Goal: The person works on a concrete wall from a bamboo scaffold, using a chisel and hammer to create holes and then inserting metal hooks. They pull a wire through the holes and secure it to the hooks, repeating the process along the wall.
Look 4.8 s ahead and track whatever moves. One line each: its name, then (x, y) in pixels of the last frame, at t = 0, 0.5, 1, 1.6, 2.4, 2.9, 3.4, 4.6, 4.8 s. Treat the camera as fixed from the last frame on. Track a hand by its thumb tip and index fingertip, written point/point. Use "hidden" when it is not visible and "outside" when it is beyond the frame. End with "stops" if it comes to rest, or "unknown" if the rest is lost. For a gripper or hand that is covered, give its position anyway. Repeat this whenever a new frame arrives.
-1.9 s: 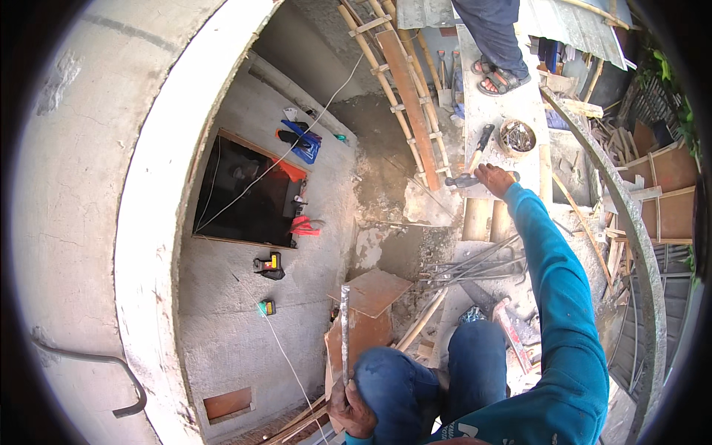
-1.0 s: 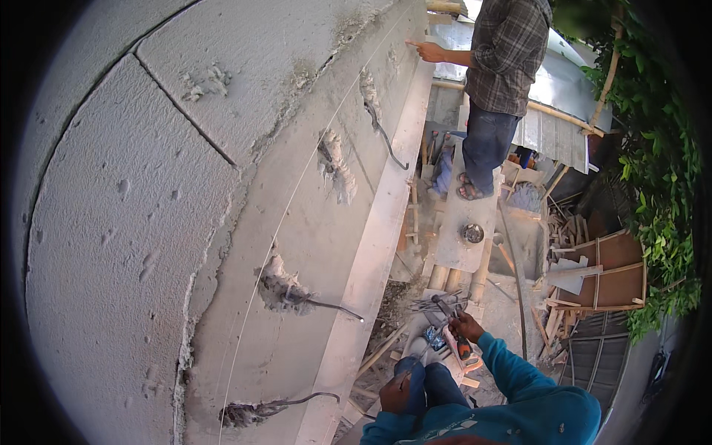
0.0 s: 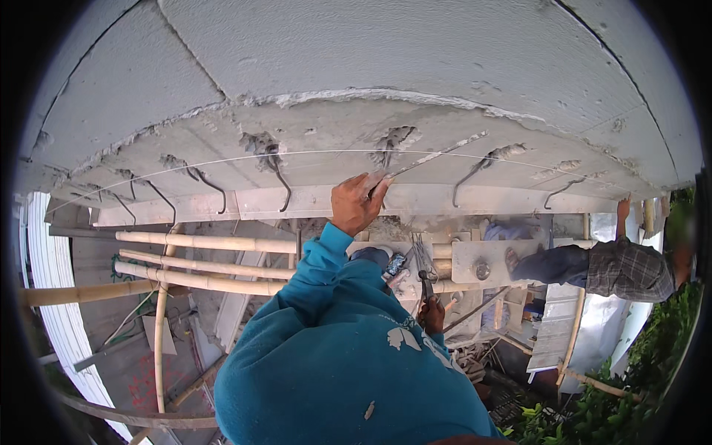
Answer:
claw hammer with wooden handle: (427, 289) (439, 290) (432, 281) (395, 258) (260, 264) (161, 274) (124, 286) (99, 254) (100, 246)
long steel chisel rod: (428, 159) (398, 148) (399, 143) (376, 232) (131, 279) (138, 286) (126, 284) (113, 289) (122, 275)
orange and grey handled chisel: hidden hidden hidden hidden hidden (176, 281) (142, 304) (123, 297) (130, 282)
left hand: (386, 182)/(384, 176) (386, 159)/(379, 151) (386, 160)/(376, 151) (340, 248)/(335, 239) (143, 301)/(150, 300) (154, 299)/(146, 296) (135, 296)/(137, 291) (120, 300)/(129, 308) (128, 282)/(134, 289)
right hand: (432, 297)/(425, 303) (448, 297)/(443, 304) (442, 276)/(440, 284) (401, 256)/(405, 264) (262, 259)/(273, 263) (158, 267)/(167, 270) (122, 278)/(129, 284) (94, 245)/(102, 251) (96, 232)/(100, 240)

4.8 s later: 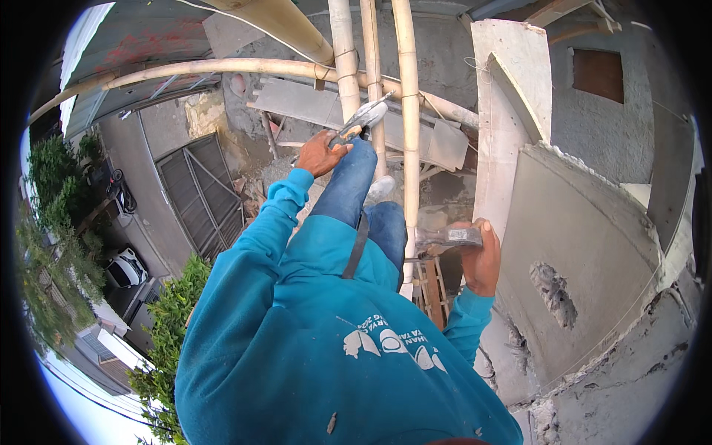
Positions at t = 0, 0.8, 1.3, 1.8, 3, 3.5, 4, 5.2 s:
claw hammer with wooden handle: (454, 239) (414, 208) (412, 205) (426, 218) (394, 259) (423, 337) (408, 395) (428, 345)
long steel chisel rod: (358, 120) (391, 80) (389, 82) (385, 76) hidden hidden hidden hidden
orange and grey handled chisel: (347, 138) (378, 93) (367, 96) (353, 123) (523, 300) (532, 316) (541, 315) (533, 322)
left hand: (350, 150)/(334, 139) (376, 98)/(375, 88) (366, 101)/(360, 91) (357, 132)/(347, 133) (537, 304)/(520, 302) (548, 319)/(533, 320) (561, 315)/(543, 321) (549, 330)/(535, 325)
right hand: (487, 222)/(466, 230) (431, 182)/(414, 193) (435, 181)/(412, 187) (427, 202)/(418, 210) (369, 253)/(370, 251) (407, 324)/(405, 322) (426, 389)/(424, 377) (453, 343)/(445, 333)

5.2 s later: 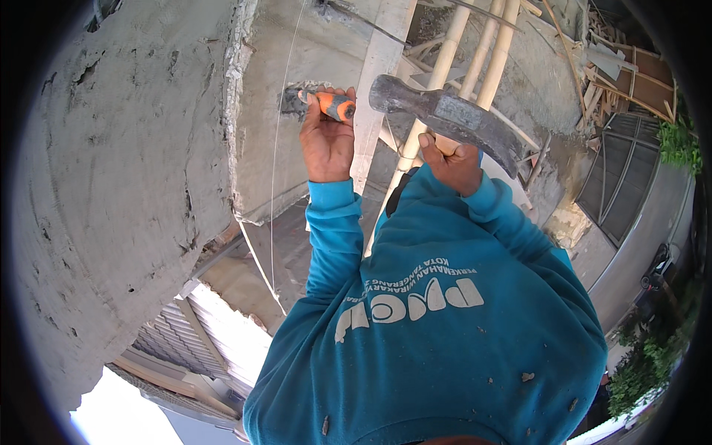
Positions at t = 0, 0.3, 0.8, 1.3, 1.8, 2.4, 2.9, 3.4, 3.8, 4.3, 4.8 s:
claw hammer with wooden handle: (447, 136) (504, 164) (437, 119) (494, 129) (542, 171) (412, 99) (403, 85) (420, 82) (416, 108) (442, 105) (458, 92)
orange and grey handled chisel: (329, 103) (318, 97) (320, 94) (317, 91) (317, 88) (318, 81) (311, 78) (316, 82) (327, 88) (339, 107) (330, 95)
left hand: (306, 98)/(323, 91) (289, 95)/(307, 89) (294, 95)/(307, 87) (290, 94)/(304, 88) (291, 93)/(306, 85) (297, 83)/(308, 79) (287, 84)/(302, 78) (294, 94)/(309, 85) (303, 90)/(317, 80) (318, 104)/(334, 95) (306, 101)/(322, 87)
right hand: (420, 135)/(426, 142) (441, 146)/(447, 161) (408, 130)/(413, 134) (434, 130)/(433, 133) (451, 146)/(438, 145) (402, 112)/(414, 117) (402, 108)/(418, 112) (415, 112)/(422, 112) (411, 121)/(411, 103) (434, 127)/(441, 128) (433, 108)/(442, 121)

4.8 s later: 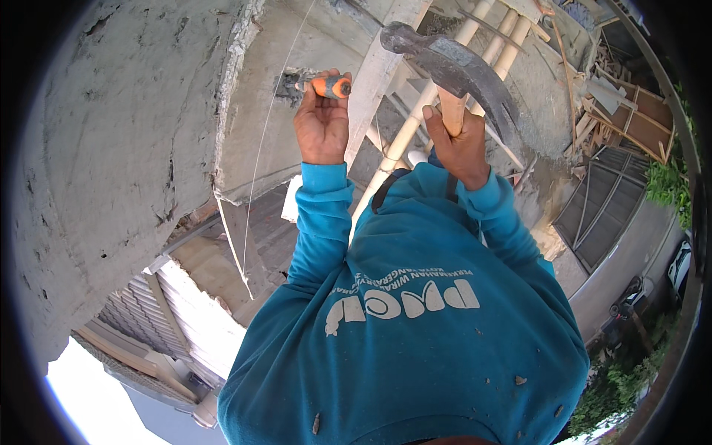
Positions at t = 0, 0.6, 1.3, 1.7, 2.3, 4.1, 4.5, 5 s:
claw hammer with wooden handle: (453, 100) (391, 130) (440, 97) (515, 92) (528, 94) (469, 59) (477, 89) (500, 170)
orange and grey handled chisel: (327, 86) (317, 101) (332, 79) (324, 61) (324, 55) (343, 106) (318, 95) (310, 81)
left hand: (303, 87)/(320, 76) (296, 98)/(308, 86) (308, 75)/(322, 70) (297, 64)/(316, 57) (296, 58)/(314, 51) (329, 96)/(342, 91) (296, 90)/(315, 82) (284, 80)/(299, 73)
right hand: (426, 112)/(433, 126) (403, 144)/(407, 136) (413, 118)/(411, 112) (449, 86)/(452, 114) (439, 71)/(432, 97) (446, 93)/(447, 90) (447, 132)/(442, 99) (410, 162)/(409, 148)

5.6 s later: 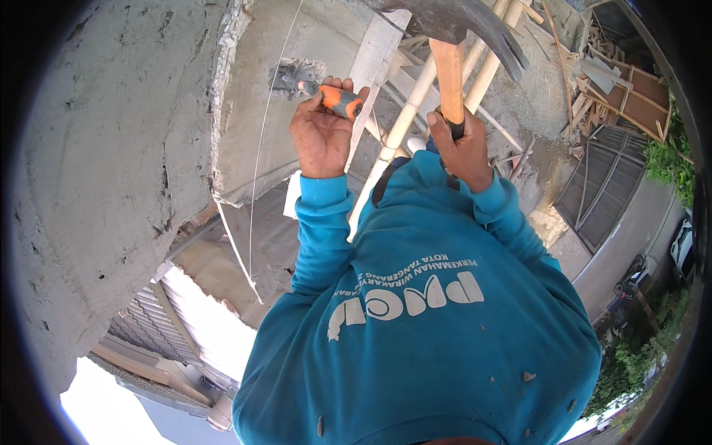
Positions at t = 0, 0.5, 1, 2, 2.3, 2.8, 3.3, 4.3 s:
claw hammer with wooden handle: (447, 61) (453, 78) (395, 105) (499, 126) (398, 105) (400, 105) (440, 101) (389, 106)
orange and grey handled chisel: (335, 99) (328, 80) (323, 62) (338, 70) (333, 66) (330, 69) (319, 66) (305, 74)
left hand: (319, 95)/(332, 83) (302, 74)/(322, 65) (302, 62)/(319, 53) (313, 66)/(327, 59) (313, 62)/(328, 54) (305, 65)/(321, 56) (290, 64)/(308, 55) (277, 74)/(295, 66)
right hand: (429, 120)/(430, 114) (430, 128)/(432, 119) (403, 137)/(406, 142) (432, 133)/(432, 142) (400, 140)/(398, 149) (397, 138)/(398, 150) (408, 130)/(407, 138) (406, 128)/(411, 134)

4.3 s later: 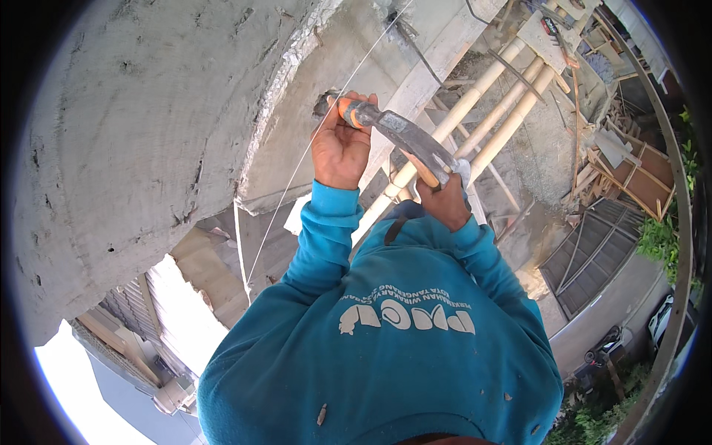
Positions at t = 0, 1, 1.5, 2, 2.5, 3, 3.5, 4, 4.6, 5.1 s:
claw hammer with wooden handle: (416, 159) (470, 165) (460, 165) (454, 147) (458, 157) (406, 163) (480, 194) (465, 208) (408, 193) (416, 212)
orange and grey handled chisel: (350, 110) (379, 171) (383, 171) (364, 135) (362, 122) (348, 113) (358, 127) (361, 140) (352, 144) (356, 138)
left hand: (325, 102)/(343, 99) (382, 164)/(387, 168) (386, 187)/(392, 180) (348, 127)/(366, 118) (339, 113)/(356, 108) (330, 107)/(342, 102) (338, 113)/(350, 108) (355, 114)/(362, 121) (349, 117)/(355, 124) (352, 110)/(359, 117)
right hand: (427, 183)/(429, 189) (461, 195)/(463, 197) (464, 196)/(467, 193) (460, 167)/(463, 165) (454, 188)/(456, 186) (418, 189)/(422, 184) (438, 196)/(441, 199) (434, 211)/(439, 198) (428, 201)/(431, 198) (426, 206)/(430, 201)

